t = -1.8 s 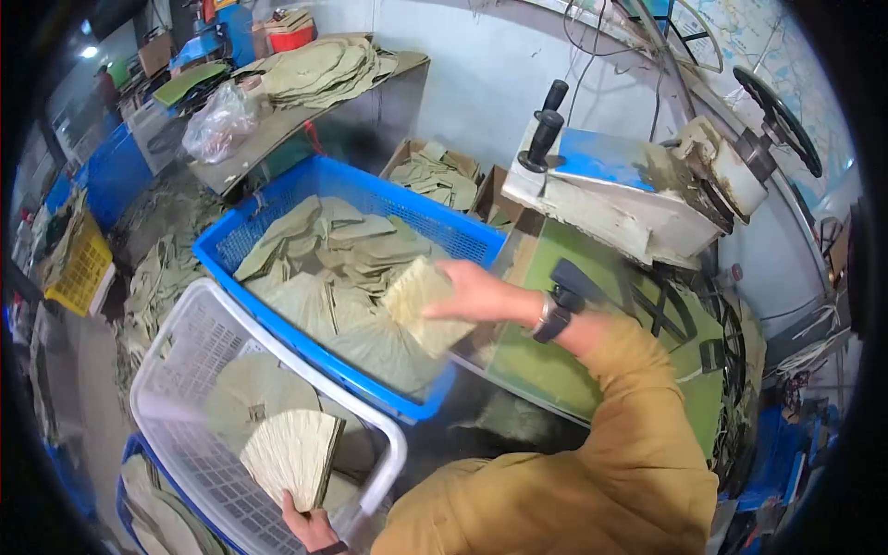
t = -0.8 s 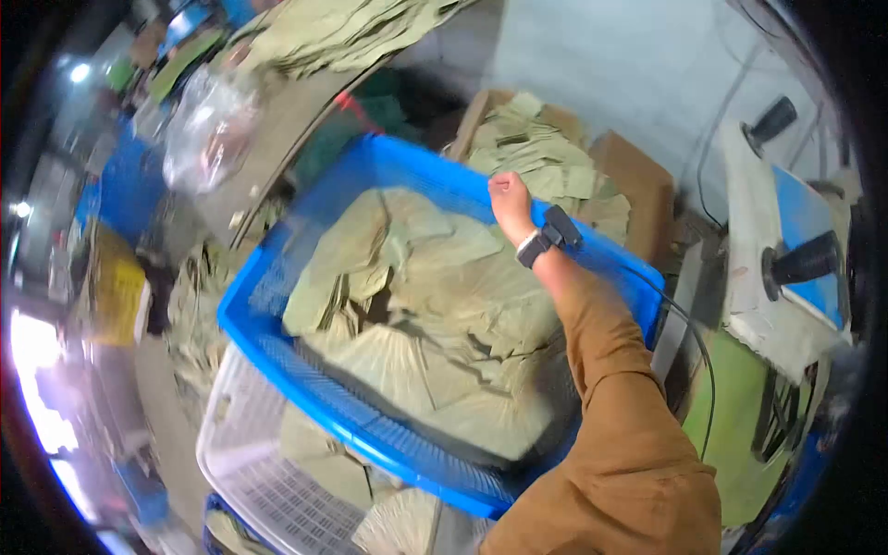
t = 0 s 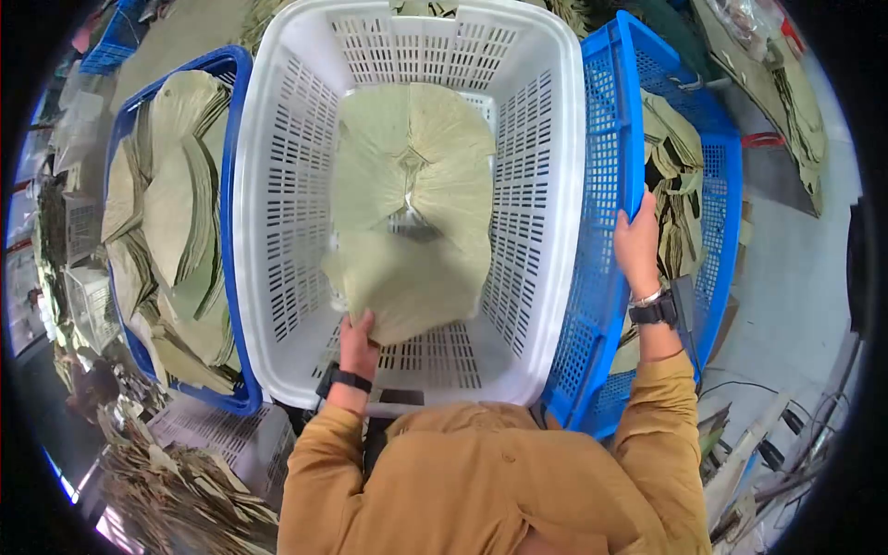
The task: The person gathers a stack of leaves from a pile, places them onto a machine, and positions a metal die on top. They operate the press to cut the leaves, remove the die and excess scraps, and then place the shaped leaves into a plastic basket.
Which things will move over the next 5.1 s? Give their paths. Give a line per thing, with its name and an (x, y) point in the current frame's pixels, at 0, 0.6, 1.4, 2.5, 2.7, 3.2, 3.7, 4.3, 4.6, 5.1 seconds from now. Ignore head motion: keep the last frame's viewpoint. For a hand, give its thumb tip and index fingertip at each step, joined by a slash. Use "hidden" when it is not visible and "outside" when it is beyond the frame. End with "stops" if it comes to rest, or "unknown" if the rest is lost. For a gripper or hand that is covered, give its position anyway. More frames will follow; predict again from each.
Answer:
fan-shaped stack of cut leaves: (405, 284) (387, 210) (508, 166) (639, 362) (639, 362) hidden hidden hidden hidden hidden
left hand: (371, 310)/(368, 298) (378, 236)/(377, 227) (479, 219)/(492, 202) (694, 322)/(691, 316) (670, 413)/(667, 408) outside outside outside outside outside
right hand: (624, 211)/(637, 192) (630, 209)/(640, 190) (624, 251)/(646, 232) (586, 432)/(597, 424) (579, 423)/(588, 421) (577, 377)/(600, 362) outside outside outside unknown

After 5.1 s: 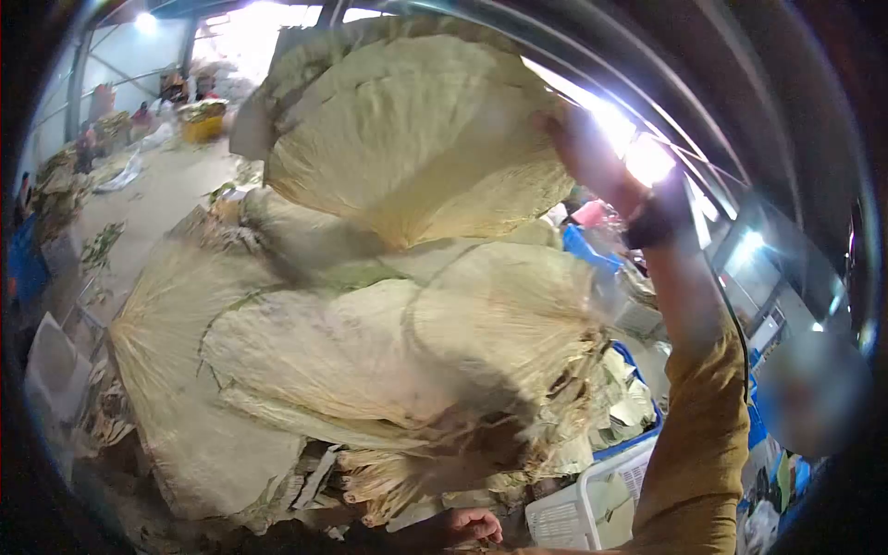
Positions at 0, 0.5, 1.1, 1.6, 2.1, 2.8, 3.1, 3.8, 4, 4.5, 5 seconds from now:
left hand: (483, 522)/(507, 528) (667, 493)/(704, 499) unknown

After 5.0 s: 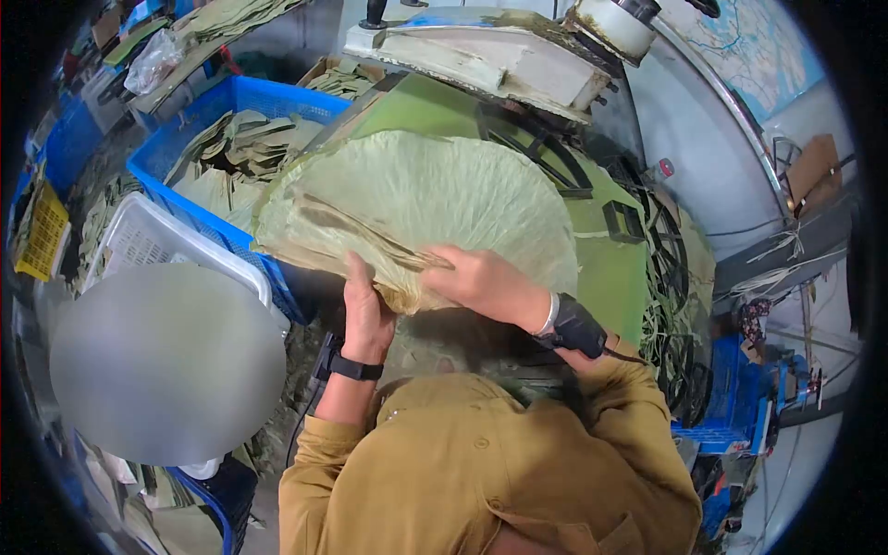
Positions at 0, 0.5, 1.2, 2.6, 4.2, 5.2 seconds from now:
stack of large dried leaves: (416, 215) (416, 209) (429, 208) (386, 211) (465, 225) (511, 187)
left hand: (348, 251)/(381, 239) (360, 255)/(379, 238) (401, 264)/(373, 243) (378, 277)/(384, 257) (413, 291)/(397, 265) (430, 236)/(415, 205)
right hand: (440, 301)/(438, 280) (436, 295)/(438, 273) (640, 216)/(650, 201) (410, 250)/(398, 223) (581, 228)/(592, 202) (583, 278)/(554, 244)

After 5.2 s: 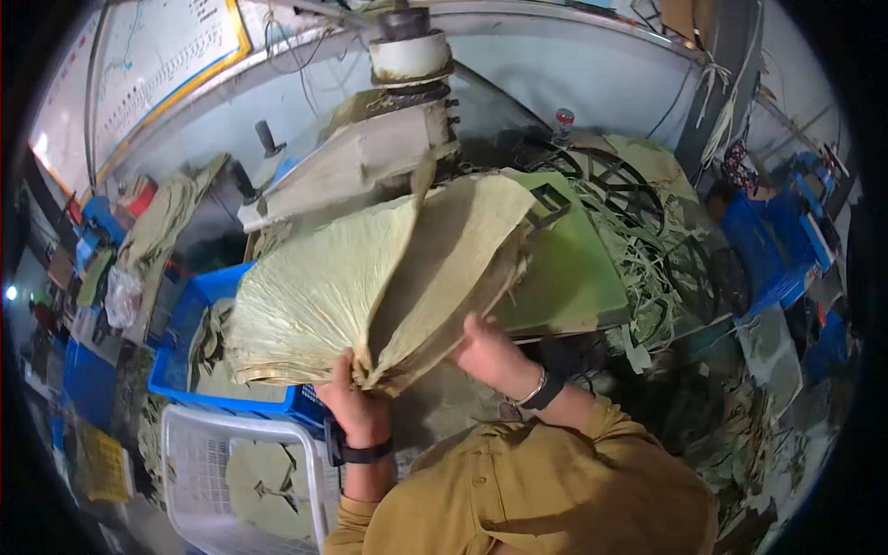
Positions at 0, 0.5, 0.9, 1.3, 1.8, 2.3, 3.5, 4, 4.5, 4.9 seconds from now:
stack of large dried leaves: (375, 284) (395, 138) (435, 117) (461, 170) (405, 169) (352, 232) hidden hidden (443, 289) (458, 260)
fan-shaped metal die: hidden hidden hidden hidden hidden (451, 215) hidden hidden (599, 169) (599, 169)
large fan-shaped metal die with crossbars: hidden hidden hidden hidden hidden hidden (731, 287) (731, 287) (704, 277) (711, 212)
left hand: (346, 353)/(331, 335) (384, 255)/(359, 232) (342, 200)/(352, 183) (400, 259)/(401, 241) (383, 254)/(370, 243) (326, 321)/(327, 309) unknown
right hand: (466, 315)/(440, 298) (519, 183)/(514, 164) (539, 156)/(524, 144) (536, 242)/(525, 226) (470, 187)/(450, 188) (440, 225)/(438, 217) unknown

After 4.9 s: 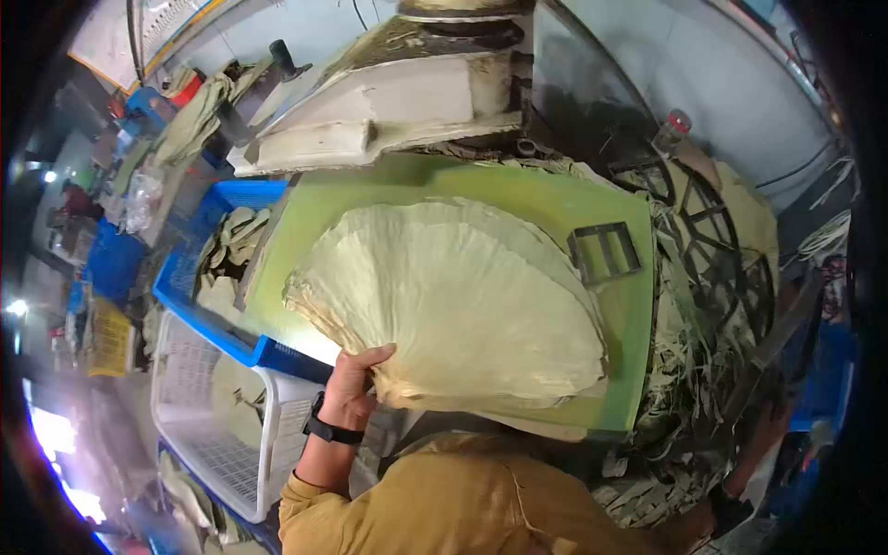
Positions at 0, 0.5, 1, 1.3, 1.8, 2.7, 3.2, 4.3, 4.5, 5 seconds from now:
stack of large dried leaves: (451, 305) (411, 294) (409, 299) (416, 299) (417, 307) (428, 299) (426, 293) (430, 286) stops
large fan-shaped metal die with crossbars: (784, 340) (442, 271) (436, 274) (435, 275) (428, 269) (425, 274) stops
left hand: (392, 345)/(389, 324) (381, 330)/(385, 317) (330, 357)/(312, 336) (368, 383)/(363, 378) (371, 373)/(359, 369) (391, 394)/(389, 381) (392, 383)/(384, 376) (390, 385)/(391, 368) (395, 386)/(397, 373) (394, 389)/(398, 374)
right hand: (771, 405)/(778, 395) (441, 274)/(434, 227) (447, 278)/(435, 236) (448, 279)/(436, 238) (443, 267)/(435, 237) (444, 270)/(433, 235) (438, 282)/(433, 243) (446, 281)/(430, 233) (442, 281)/(426, 236) (441, 287)/(427, 240)

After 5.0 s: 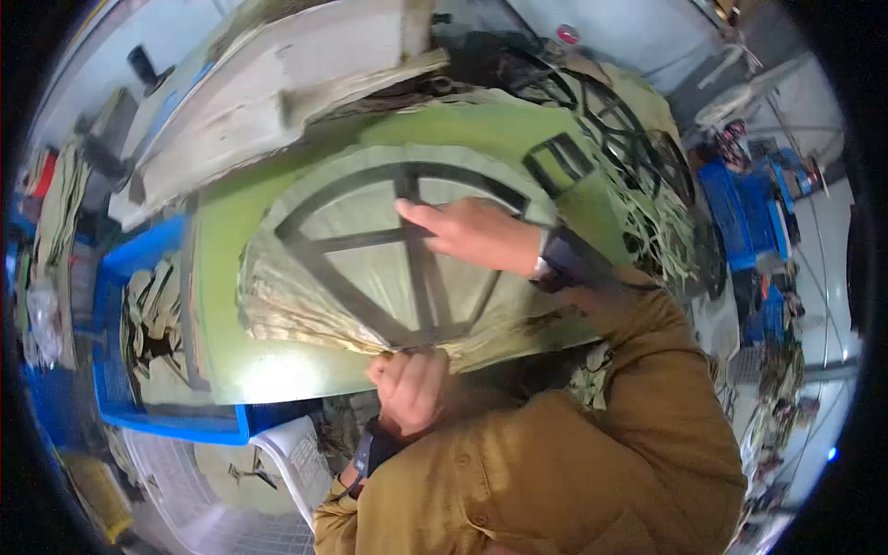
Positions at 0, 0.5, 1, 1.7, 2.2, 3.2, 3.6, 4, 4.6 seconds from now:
stack of large dried leaves: (395, 257) (422, 254) (406, 244) (420, 250) stops
large fan-shaped metal die with crossbars: (412, 243) (424, 230) (424, 230) (407, 230) (440, 216) (440, 216) hidden hidden hidden
small rectangular metal die: (558, 164) (564, 162) (573, 213) (548, 229) (552, 232) (582, 237) stops
white and blue press swing arm: (264, 97) (264, 97) (264, 97) (264, 97) (256, 100) (287, 188) (377, 164) (398, 181) (401, 194)
left hand: (437, 375)/(442, 357) (430, 376)/(447, 350) (455, 365)/(467, 339) (323, 252)/(307, 248) (86, 135)/(76, 145) (217, 431)/(113, 390) (258, 431)/(297, 399) (307, 418)/(326, 379) (269, 391)/(300, 367)
right hand: (433, 247)/(402, 202) (554, 199)/(567, 182) (579, 263)/(592, 265) (545, 274)/(559, 272) (548, 289)/(566, 255) (586, 384)/(603, 335) (675, 326)/(637, 331) (637, 308)/(615, 320) (614, 324)/(587, 327)

